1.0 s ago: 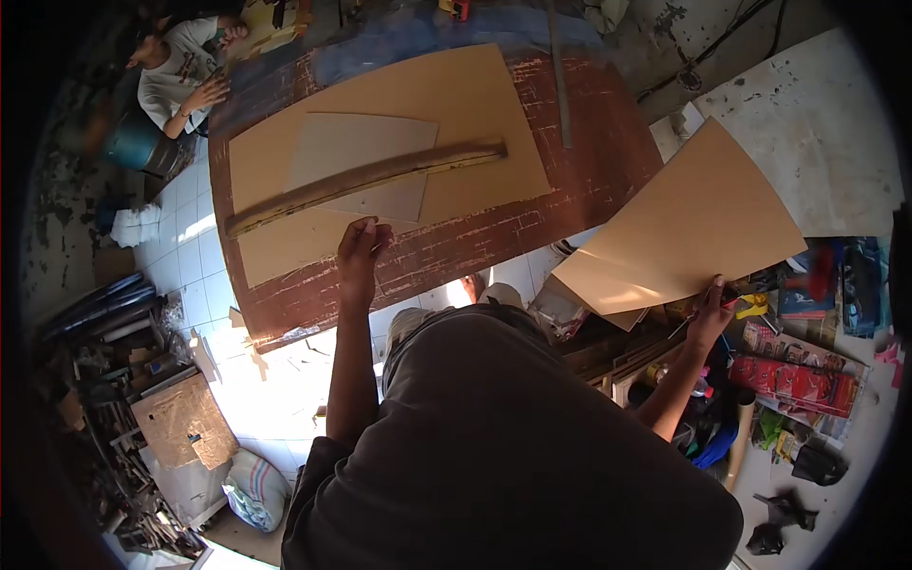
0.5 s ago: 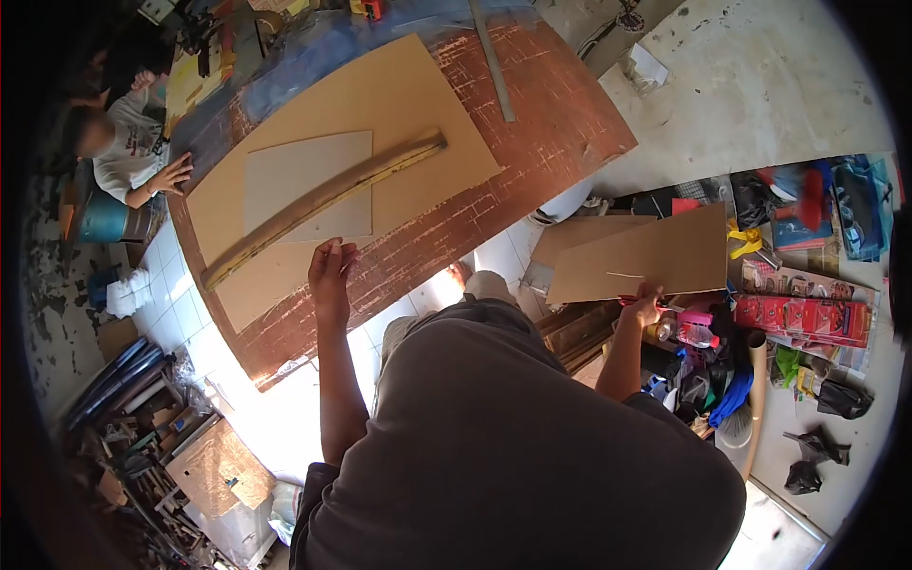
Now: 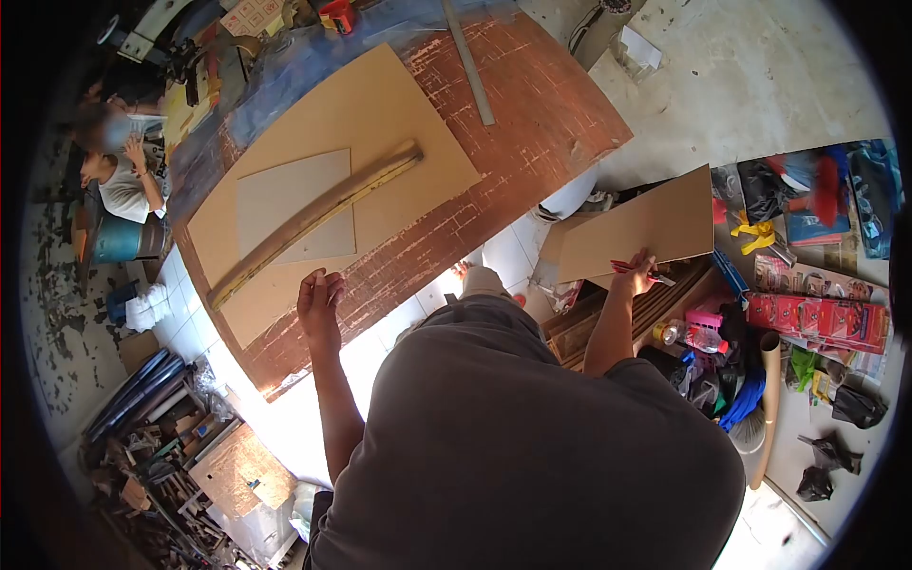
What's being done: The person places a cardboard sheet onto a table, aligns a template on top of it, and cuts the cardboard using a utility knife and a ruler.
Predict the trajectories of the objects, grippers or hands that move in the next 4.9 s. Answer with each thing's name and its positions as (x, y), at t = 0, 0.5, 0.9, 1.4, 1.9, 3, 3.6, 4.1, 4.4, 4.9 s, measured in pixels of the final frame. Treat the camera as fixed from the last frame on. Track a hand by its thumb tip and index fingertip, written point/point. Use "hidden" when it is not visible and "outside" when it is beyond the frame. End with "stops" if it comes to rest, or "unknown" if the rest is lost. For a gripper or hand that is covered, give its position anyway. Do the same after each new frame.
brown cut cardboard sheet: (644, 231) (598, 232) (594, 249) (590, 262) (570, 254) stops
red utility knife: (637, 271) (637, 263) (653, 235) (655, 259) (668, 242) (336, 180) (341, 192) (338, 184) stops
left hand: (320, 276)/(324, 271) (331, 269)/(336, 265) (337, 263)/(341, 260) (339, 265)/(344, 263) (343, 266)/(347, 264) (258, 494)/(205, 460) (312, 409)/(308, 413) outside unknown
right hand: (649, 257)/(651, 258) (644, 250)/(653, 247) (647, 237)/(656, 233) (647, 253)/(650, 256) (658, 232)/(664, 239) (338, 193)/(327, 169) (348, 204)/(336, 183) (355, 205)/(337, 179) stops

